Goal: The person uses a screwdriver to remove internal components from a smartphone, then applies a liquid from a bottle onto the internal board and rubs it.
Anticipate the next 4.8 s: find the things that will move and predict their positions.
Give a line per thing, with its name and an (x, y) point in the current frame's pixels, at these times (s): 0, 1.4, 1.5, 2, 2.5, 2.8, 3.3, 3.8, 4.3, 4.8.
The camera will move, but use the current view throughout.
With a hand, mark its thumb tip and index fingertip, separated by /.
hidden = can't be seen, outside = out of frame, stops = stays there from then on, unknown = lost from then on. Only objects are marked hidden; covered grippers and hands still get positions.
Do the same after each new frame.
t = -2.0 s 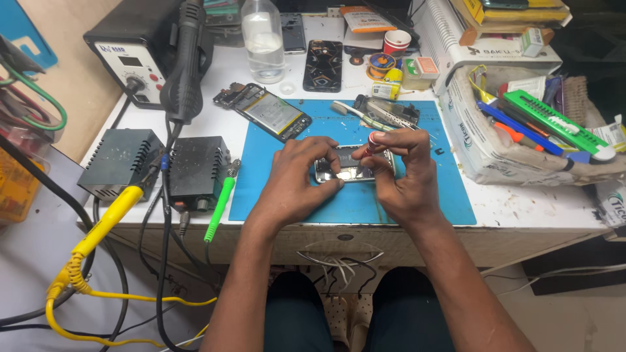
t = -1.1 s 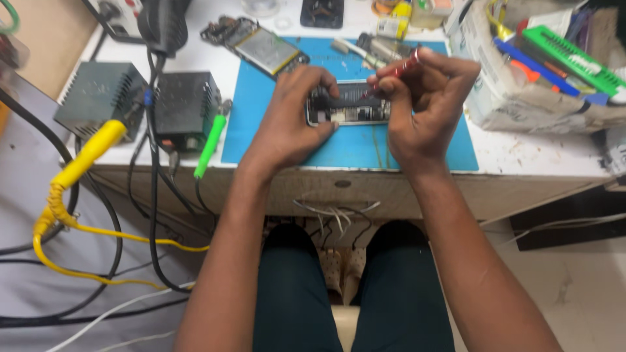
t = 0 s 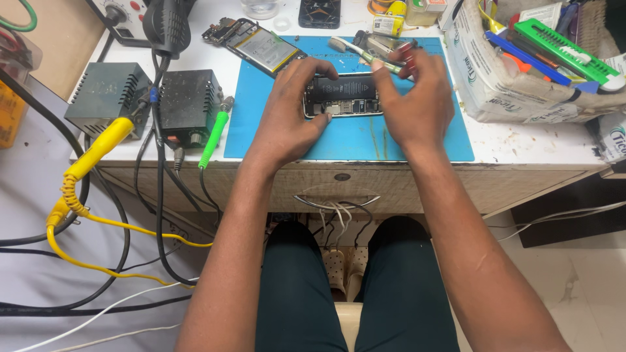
opened white smartphone: (344, 95) (344, 76) (345, 75) (342, 75) (336, 69) (334, 85) (331, 86) (331, 86) (329, 98) (329, 100)
red precision screwdriver: (407, 61) (402, 67) (401, 66) (397, 66) (401, 72) (397, 71) (390, 76) (390, 77) (395, 60) (442, 60)
left hand: (326, 115)/(331, 78) (306, 80)/(318, 65) (305, 81)/(318, 64) (303, 80)/(315, 73) (291, 74)/(301, 59) (314, 84)/(314, 54) (308, 74)/(316, 74) (305, 72)/(312, 73) (330, 94)/(327, 92) (325, 90)/(322, 92)
right hand: (378, 69)/(395, 64) (380, 60)/(376, 56) (380, 59)/(375, 56) (376, 59)/(373, 58) (365, 74)/(370, 72) (366, 73)/(364, 68) (363, 75)/(366, 79) (363, 77)/(368, 76) (380, 61)/(382, 57) (463, 49)/(465, 45)

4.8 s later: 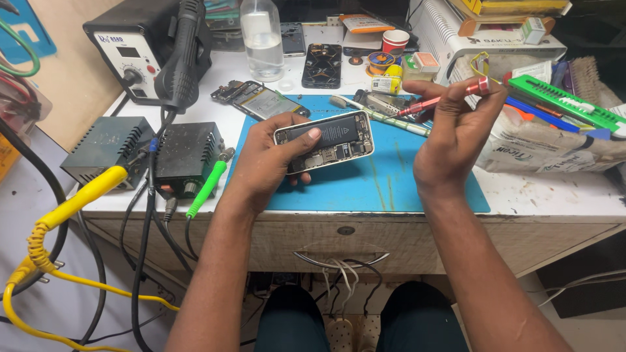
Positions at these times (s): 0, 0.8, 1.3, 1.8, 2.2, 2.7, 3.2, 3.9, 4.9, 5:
red precision screwdriver: (437, 101) (381, 125) (380, 124) (385, 127) (395, 116) (426, 110) (426, 105) (428, 105) (387, 129) (386, 129)
left hand: (319, 131)/(317, 135) (310, 124)/(313, 132) (310, 126)/(311, 131) (347, 142)/(313, 132) (342, 140)/(315, 139) (339, 138)/(312, 137) (340, 138)/(313, 136) (340, 135)/(312, 147) (337, 133)/(311, 145) (334, 131)/(312, 142)
right hand: (458, 89)/(459, 86) (351, 137)/(359, 116) (355, 134)/(356, 110) (356, 137)/(357, 111) (376, 108)/(362, 105) (429, 87)/(400, 94) (457, 85)/(425, 96) (456, 84)/(428, 96) (356, 123)/(361, 141) (358, 120)/(357, 136)

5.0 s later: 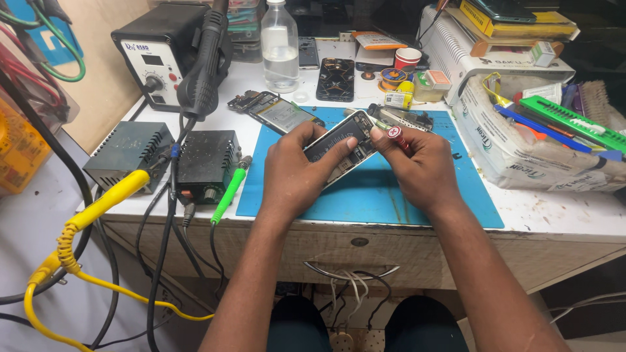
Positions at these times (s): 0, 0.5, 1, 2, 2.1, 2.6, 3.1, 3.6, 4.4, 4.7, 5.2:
opened white smartphone: (338, 148) (355, 167) (353, 167) (336, 133) (334, 132) (332, 130) (338, 135) (343, 140) (326, 143) (330, 146) (330, 145)
red precision screwdriver: (402, 143) (413, 135) (426, 128) (397, 149) (396, 149) (397, 144) (394, 144) (395, 144) (386, 163) stops
left hand: (353, 143)/(330, 153) (352, 152)/(353, 155) (347, 149)/(347, 155) (331, 134)/(317, 120) (328, 132)/(313, 113) (325, 131)/(308, 112) (330, 134)/(316, 114) (343, 135)/(324, 117) (341, 141)/(313, 119) (345, 146)/(317, 122) (345, 145)/(318, 120)
right hand: (376, 133)/(373, 149) (388, 123)/(385, 140) (404, 112)/(395, 127) (367, 146)/(369, 144) (366, 147)/(367, 143) (375, 143)/(370, 141) (371, 143)/(373, 153) (369, 146)/(377, 155) (356, 169)/(353, 160) (355, 169)/(357, 169) (356, 168)/(358, 167)

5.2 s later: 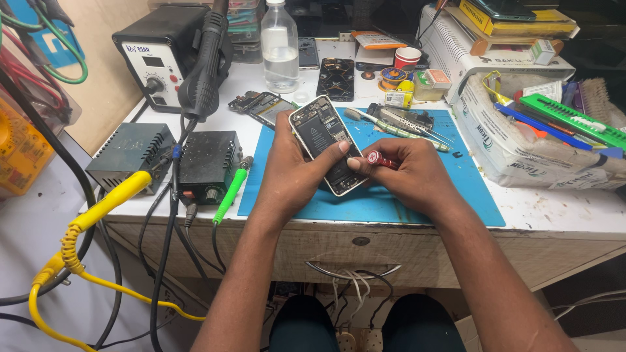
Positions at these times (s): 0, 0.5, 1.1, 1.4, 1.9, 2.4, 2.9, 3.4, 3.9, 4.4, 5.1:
opened white smartphone: (330, 145) (336, 140) (349, 163) (358, 168) stops
red precision screwdriver: (384, 161) (390, 142) (443, 113) (439, 114) (429, 123) (421, 125) (413, 123) (408, 124) stops
left hand: (344, 144)/(317, 119) (335, 135)/(325, 122) (365, 181)/(344, 133) (368, 195)/(353, 148) (370, 195)/(354, 145) (368, 195)/(351, 146) (370, 194)/(351, 148) (368, 193)/(350, 148) (368, 194)/(351, 151) (369, 194)/(351, 154) (371, 195)/(354, 158)
right hand: (355, 167)/(358, 166) (363, 148)/(374, 151) (446, 101)/(466, 90) (428, 104)/(474, 90) (415, 118)/(457, 105) (408, 122)/(449, 108) (394, 135)/(432, 107) (403, 131)/(430, 106) (412, 119)/(427, 95) (408, 101)/(423, 89) (400, 109)/(419, 86)

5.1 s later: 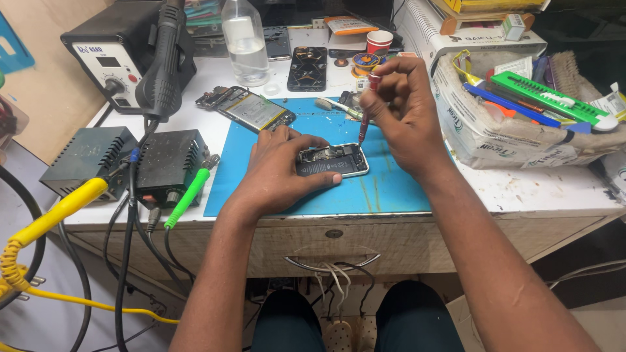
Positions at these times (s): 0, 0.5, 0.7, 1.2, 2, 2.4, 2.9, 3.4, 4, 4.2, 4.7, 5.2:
left hand: (341, 186)/(323, 149) (341, 185)/(322, 148) (341, 184)/(322, 147) (341, 185)/(322, 147) (341, 187)/(321, 146) (338, 180)/(319, 147) (252, 104)/(294, 123) (238, 104)/(289, 121) stops
right hand: (363, 95)/(380, 70) (371, 94)/(376, 71) (377, 97)/(382, 76) (362, 105)/(381, 65) (362, 107)/(380, 67) (364, 105)/(384, 67) (363, 102)/(393, 67) (366, 101)/(391, 66) (362, 104)/(387, 74) (363, 103)/(386, 73) (368, 102)/(389, 69) (371, 99)/(393, 67)

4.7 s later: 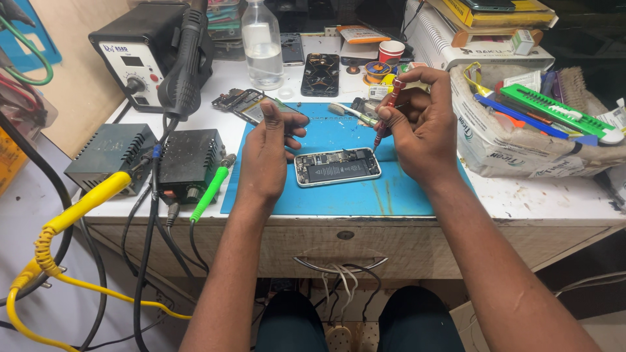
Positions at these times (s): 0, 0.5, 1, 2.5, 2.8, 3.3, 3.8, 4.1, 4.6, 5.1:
left hand: (266, 106)/(307, 125) (266, 106)/(307, 125) (347, 165)/(342, 151) (336, 138)/(332, 132) (336, 138)/(333, 133) (338, 134)/(334, 130) (322, 118)/(322, 113) (323, 118)/(322, 113) (326, 120)/(324, 115) (329, 122)/(325, 119)
right hand: (384, 109)/(406, 78) (386, 106)/(410, 76) (385, 104)/(418, 76) (386, 108)/(408, 81) (386, 109)/(408, 82) (378, 115)/(394, 86) (386, 116)/(399, 82) (396, 110)/(399, 84) (400, 106)/(403, 87) (398, 105)/(400, 84)

